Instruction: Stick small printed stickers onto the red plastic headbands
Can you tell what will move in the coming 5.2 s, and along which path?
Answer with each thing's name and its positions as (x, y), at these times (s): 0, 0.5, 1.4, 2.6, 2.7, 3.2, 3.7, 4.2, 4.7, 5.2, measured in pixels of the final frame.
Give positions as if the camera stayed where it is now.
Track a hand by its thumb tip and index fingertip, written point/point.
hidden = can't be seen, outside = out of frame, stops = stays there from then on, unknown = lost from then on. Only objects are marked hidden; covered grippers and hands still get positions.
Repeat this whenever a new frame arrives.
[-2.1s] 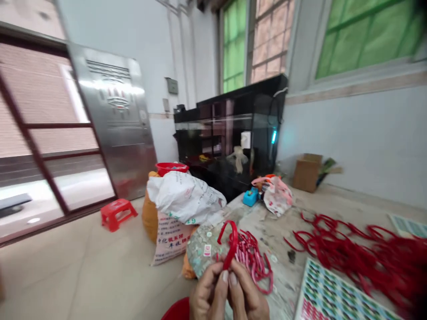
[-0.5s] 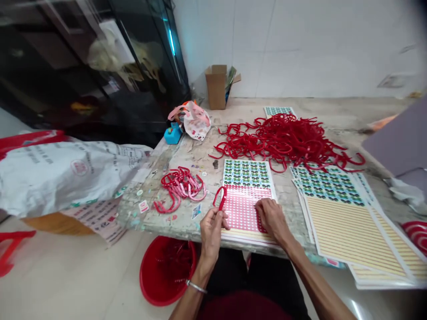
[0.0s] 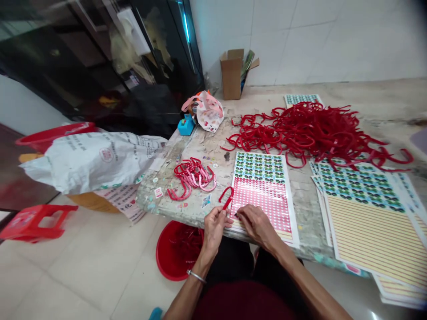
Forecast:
red plastic headband: (230, 195) (233, 197) (235, 197) (255, 172) (260, 172) (259, 183) (265, 194) stops
red dotted sticker strip: hidden hidden hidden (271, 197) (273, 198) (283, 203) (276, 194) stops
left hand: (228, 210)/(229, 211) (229, 213)/(231, 215) (230, 213)/(232, 214) (251, 194)/(253, 193) (254, 195)/(257, 193) (256, 204)/(259, 204) (266, 212)/(269, 215) stops

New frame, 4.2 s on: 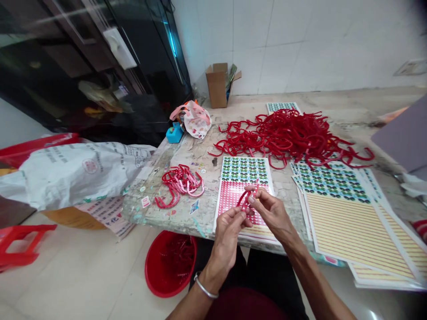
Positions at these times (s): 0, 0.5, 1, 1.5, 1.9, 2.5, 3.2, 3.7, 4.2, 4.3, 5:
red plastic headband: (244, 196) (244, 197) (245, 198) (245, 199) (246, 199) (248, 201) (248, 204) (247, 215) (247, 223) (245, 225) (252, 235)
red dotted sticker strip: (253, 194) (253, 195) (254, 196) (256, 193) (257, 194) (260, 196) (273, 195) (267, 202) (266, 208) (264, 209) (256, 234)
left hand: (247, 212)/(250, 215) (247, 211)/(249, 214) (248, 212)/(250, 215) (249, 212)/(253, 214) (251, 212)/(254, 215) (249, 212)/(253, 217) (248, 215)/(253, 222) (249, 230)/(255, 240) (247, 247)/(255, 260) (244, 251)/(253, 262) (253, 259)/(259, 268)
right hand: (251, 200)/(252, 204) (252, 200)/(253, 204) (252, 201)/(254, 205) (251, 201)/(254, 205) (252, 202)/(256, 205) (254, 202)/(253, 206) (255, 204)/(250, 201) (259, 212)/(255, 205) (262, 215)/(259, 214) (260, 217)/(257, 215) (254, 251)/(251, 225)

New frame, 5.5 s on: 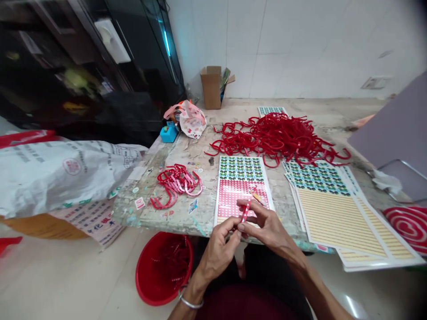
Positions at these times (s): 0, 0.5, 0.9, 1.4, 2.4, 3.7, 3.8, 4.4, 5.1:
red plastic headband: (246, 212) (225, 203) (236, 218) (250, 213) (251, 214) (263, 183) (259, 184) (260, 188) (218, 190)
yellow craft knife: (258, 199) (258, 199) (258, 199) (258, 199) (258, 199) (258, 199) (258, 199) (258, 199) (250, 194)
red dotted sticker strip: (247, 209) (228, 197) (237, 217) hidden hidden hidden hidden hidden hidden
left hand: (242, 230)/(250, 231) (219, 225)/(224, 226) (238, 225)/(246, 225) (256, 216)/(260, 230) (250, 221)/(257, 224) (249, 198)/(252, 192) (245, 198)/(247, 194) (248, 203)/(253, 204) (215, 205)/(217, 206)
right hand: (242, 225)/(238, 203) (220, 212)/(217, 199) (237, 213)/(232, 216) (253, 213)/(245, 206) (254, 202)/(248, 207) (267, 179)/(265, 181) (263, 180)/(261, 183) (262, 183)/(260, 185) (251, 195)/(250, 197)

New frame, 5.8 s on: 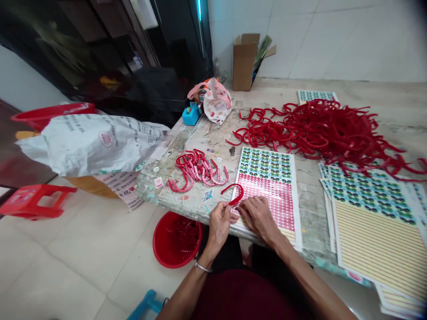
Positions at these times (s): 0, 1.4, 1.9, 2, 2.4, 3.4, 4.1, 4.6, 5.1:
red plastic headband: (238, 191) (239, 191) (239, 191) (239, 190) (243, 189) (288, 170) (277, 179) (276, 190) (272, 192)
red dotted sticker strip: hidden hidden (263, 203) (333, 206) (323, 203) (296, 197) (296, 199) (289, 190) (285, 192)
left hand: (232, 205)/(233, 207) (233, 206)/(234, 206) (233, 206)/(234, 207) (233, 206)/(234, 206) (239, 204)/(240, 206) (278, 190)/(282, 190) (269, 198)/(271, 198) (275, 207)/(279, 208) (276, 208)/(278, 210)
right hand: (241, 208)/(241, 209) (240, 210)/(240, 211) (262, 198)/(264, 200) (333, 188)/(321, 188) (385, 190)/(369, 192) (312, 201)/(317, 197) (295, 203)/(294, 202) (284, 196)/(280, 201) (281, 197)/(280, 201)

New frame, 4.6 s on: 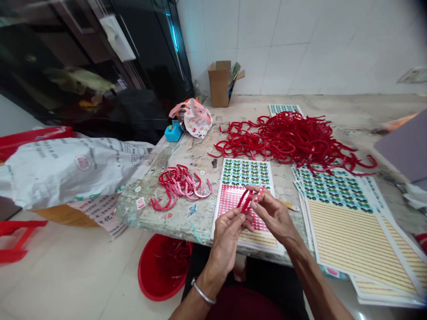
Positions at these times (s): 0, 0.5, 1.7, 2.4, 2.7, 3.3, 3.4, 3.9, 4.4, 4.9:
red plastic headband: (246, 198) (244, 200) (244, 200) (245, 204) (245, 203) (249, 207) (250, 206) (255, 210) (255, 213) (254, 214)
red dotted sticker strip: (257, 197) (255, 200) (256, 198) (267, 201) (265, 197) (268, 194) (269, 196) (269, 200) (272, 206) (263, 214)
left hand: (247, 215)/(251, 216) (247, 216)/(250, 217) (247, 212)/(252, 218) (246, 212)/(248, 220) (246, 212)/(249, 220) (246, 217)/(250, 227) (250, 217)/(254, 223) (259, 219)/(259, 227) (259, 222)/(260, 228) (259, 226)/(263, 219)
right hand: (253, 204)/(251, 209) (251, 204)/(252, 208) (249, 205)/(250, 209) (253, 205)/(247, 201) (252, 204)/(247, 198) (260, 201)/(256, 200) (260, 203)/(255, 202) (259, 213)/(253, 211) (263, 211)/(257, 209) (266, 215)/(261, 214)

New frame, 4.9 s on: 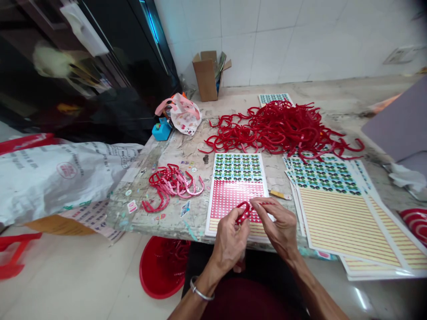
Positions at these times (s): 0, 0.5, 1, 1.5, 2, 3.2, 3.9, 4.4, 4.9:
red plastic headband: (244, 208) (246, 208) (249, 214) (249, 212) (249, 209) (253, 209) (256, 216) (255, 210) (256, 217)
red dotted sticker strip: (254, 207) (255, 207) (260, 208) (254, 211) (261, 205) (261, 200) (260, 205) (258, 207) hidden
left hand: (249, 219)/(254, 212) (247, 222)/(255, 210) (251, 221)/(257, 213) (250, 220)/(255, 214) (252, 219)/(254, 214) (256, 220)/(256, 224) (258, 226)/(261, 228) (254, 226)/(259, 238) (252, 234)/(261, 242)
right hand: (257, 208)/(251, 207) (258, 210)/(252, 209) (258, 211)/(253, 210) (258, 213)/(254, 210) (259, 208)/(254, 204) (265, 208)/(259, 198) (259, 209)/(256, 209) (256, 218)/(256, 195) (259, 209)/(257, 207)

